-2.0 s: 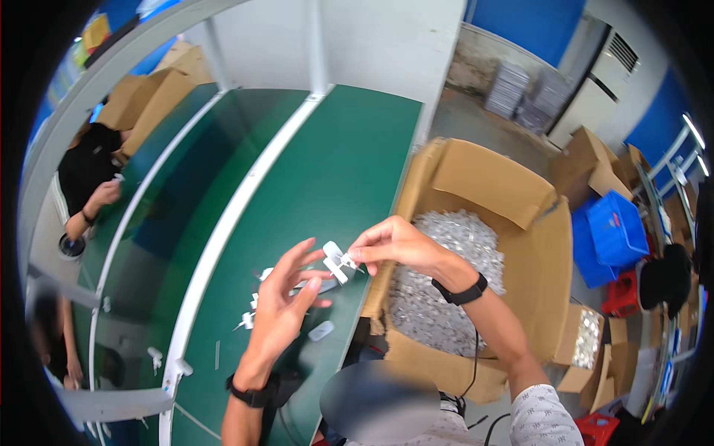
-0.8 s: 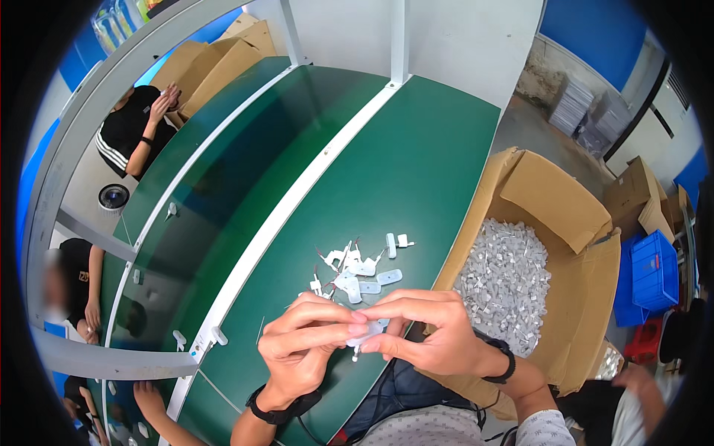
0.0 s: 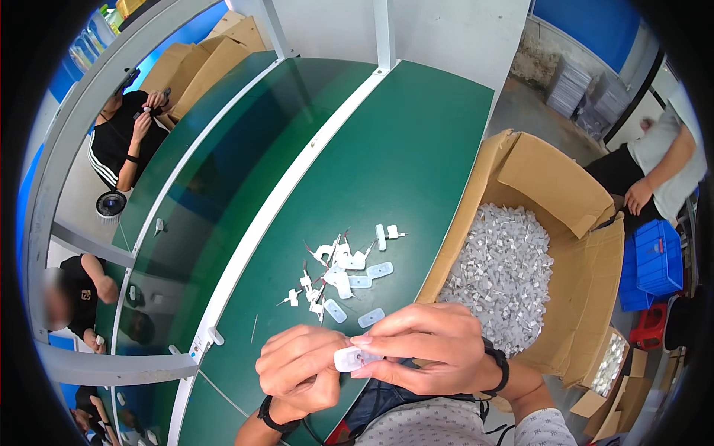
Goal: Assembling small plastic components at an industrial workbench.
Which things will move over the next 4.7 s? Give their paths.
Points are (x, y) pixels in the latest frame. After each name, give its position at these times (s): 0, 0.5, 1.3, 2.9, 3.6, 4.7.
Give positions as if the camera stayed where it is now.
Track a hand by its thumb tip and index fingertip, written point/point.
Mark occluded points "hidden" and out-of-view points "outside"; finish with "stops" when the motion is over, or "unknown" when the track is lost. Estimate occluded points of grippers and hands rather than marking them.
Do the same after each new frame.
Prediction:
white plastic cap with wired insert: (355, 358) (351, 352) (188, 277) (188, 277) hidden hidden
white plastic cap with wired insert: (385, 235) (385, 235) (396, 248) (383, 347) (297, 292) hidden
left hand: (339, 343)/(345, 341) (339, 345)/(342, 344) (302, 290)/(300, 271) (356, 332)/(365, 330) (268, 294)/(267, 292) (195, 268)/(185, 261)
right hand: (363, 365)/(362, 341) (360, 362)/(362, 337) (402, 258)/(396, 254) (385, 352)/(385, 332) (405, 313)/(412, 264) (524, 290)/(522, 285)

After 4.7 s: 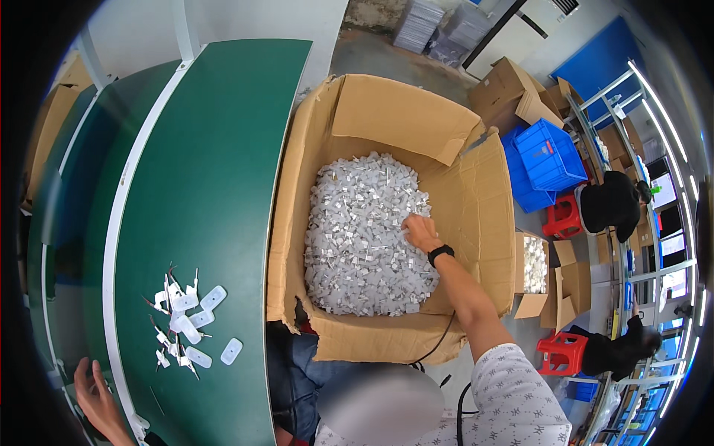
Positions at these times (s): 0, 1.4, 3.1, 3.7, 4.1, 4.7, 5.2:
white plastic cap with wired insert: hidden (261, 367) (251, 393) (81, 322) (91, 345) (106, 372) (106, 372)
left hand: (90, 364)/(83, 361) (222, 373)/(252, 367) (227, 379)/(227, 390) (83, 326)/(87, 328) (112, 339)/(99, 320) (228, 357)/(222, 337) (269, 355)/(267, 335)
right hand: (408, 234)/(404, 230) (269, 349)/(268, 364) (265, 398)/(247, 381) (350, 227)/(348, 201) (429, 174)/(434, 176) (397, 230)/(404, 226) (375, 245)/(368, 244)

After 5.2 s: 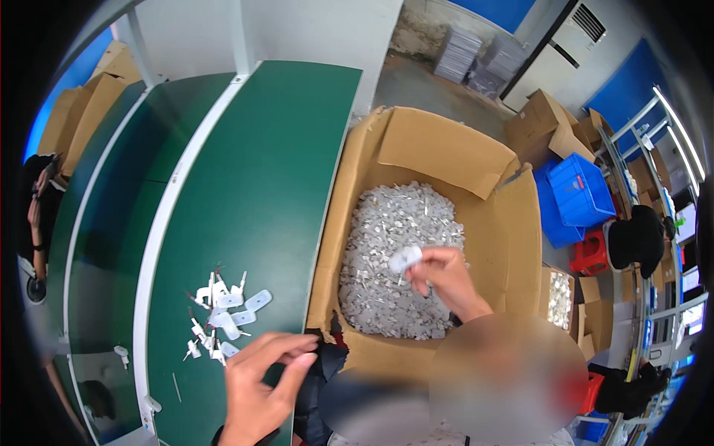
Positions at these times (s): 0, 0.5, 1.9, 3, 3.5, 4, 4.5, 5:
white plastic cap with wired insert: (405, 261) (301, 343) (299, 396) (304, 400) (91, 323) (114, 373) stops
white plastic cap with wired insert: hidden hidden hidden hidden hidden hidden (398, 290) (320, 361)
left hand: (306, 358)/(308, 339) (312, 367)/(304, 347) (273, 398)/(280, 388) (274, 398)/(287, 392) (85, 322)/(88, 324) (83, 348)/(76, 345) (267, 363)/(266, 320) (303, 368)/(303, 364)
right hand: (412, 268)/(406, 267) (319, 367)/(313, 365) (308, 402)/(296, 390) (313, 405)/(297, 394) (447, 204)/(448, 202) (431, 249)/(429, 244) (407, 281)/(396, 277) (336, 364)/(314, 333)

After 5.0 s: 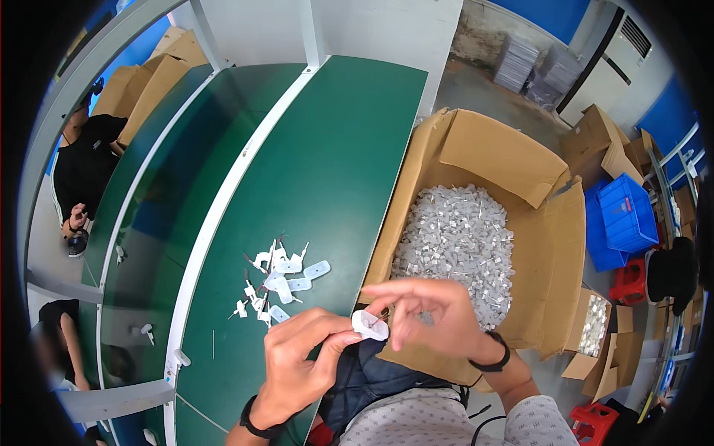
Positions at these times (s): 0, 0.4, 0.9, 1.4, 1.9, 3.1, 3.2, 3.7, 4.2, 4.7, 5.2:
white plastic cap with wired insert: (369, 326) (353, 343) (352, 361) (346, 362) (164, 268) hidden hidden hidden (145, 359) stops
white plastic cap with wired insert: hidden hidden hidden hidden hidden hidden hidden (470, 223) (395, 297) (367, 327) (351, 344)
left hand: (352, 330)/(353, 326) (324, 336)/(337, 331) (326, 351)/(335, 347) (325, 354)/(334, 348) (159, 275)/(165, 280) (156, 293)/(151, 288) (153, 297)/(150, 291) (188, 305)/(183, 293) (392, 329)/(382, 299) (355, 333)/(353, 322) (339, 334)/(338, 328)
right hand: (385, 328)/(370, 297) (354, 357)/(353, 330) (357, 368)/(353, 347) (353, 370)/(348, 351) (462, 223)/(462, 204) (465, 240)/(469, 237) (466, 239)/(468, 239) (471, 224)/(474, 224) (393, 312)/(384, 302) (368, 338)/(363, 312) (353, 357)/(354, 326)

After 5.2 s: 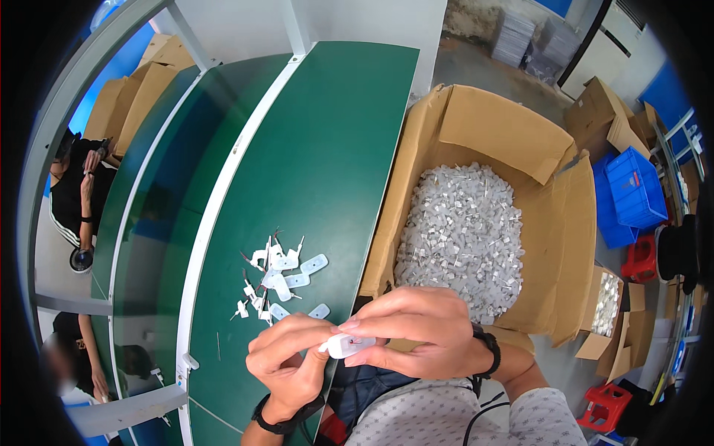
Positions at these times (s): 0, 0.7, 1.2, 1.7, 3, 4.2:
white plastic cap with wired insert: (348, 345) (342, 346) (327, 347) (132, 290) hidden (143, 360)
white plastic insert with wires: hidden hidden hidden hidden (464, 214) (293, 339)
left hand: (336, 333)/(335, 327) (323, 342)/(327, 339) (315, 338)/(314, 339) (129, 294)/(132, 297) (168, 300)/(162, 289) (302, 335)/(304, 326)
right hand: (350, 358)/(348, 327) (347, 355)/(344, 333) (336, 363)/(326, 331) (466, 208)/(467, 206) (461, 215)/(462, 214) (339, 278)/(330, 260)

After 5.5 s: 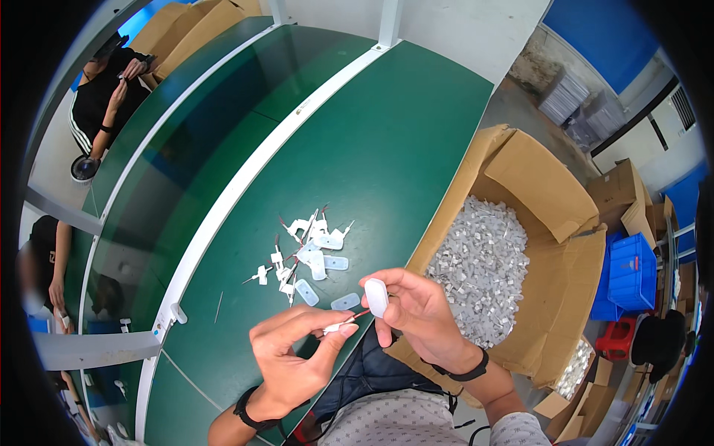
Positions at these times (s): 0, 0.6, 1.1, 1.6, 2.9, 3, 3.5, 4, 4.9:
white plastic insert with wires: (337, 327) (337, 324) (340, 325) (332, 327) (352, 338) (351, 337) (364, 335) (364, 340) (357, 345)
translucent oblong plastic cap: (376, 297) (374, 295) (369, 301) (358, 323) (374, 324) (375, 323) (381, 330) (375, 338) (382, 332)
left hand: (351, 326)/(349, 313) (347, 322)/(347, 310) (350, 321)/(349, 311) (343, 322)/(342, 314) (338, 332)/(346, 322) (339, 333)/(347, 322) (339, 341)/(353, 327) (343, 353)/(355, 335) (335, 340)/(354, 329)
right hand: (383, 308)/(364, 281) (379, 310)/(362, 283) (368, 321)/(361, 290) (356, 341)/(353, 309) (371, 338)/(370, 311) (372, 338)/(370, 312) (377, 340)/(377, 322) (376, 344)/(374, 327) (381, 339)/(375, 316)

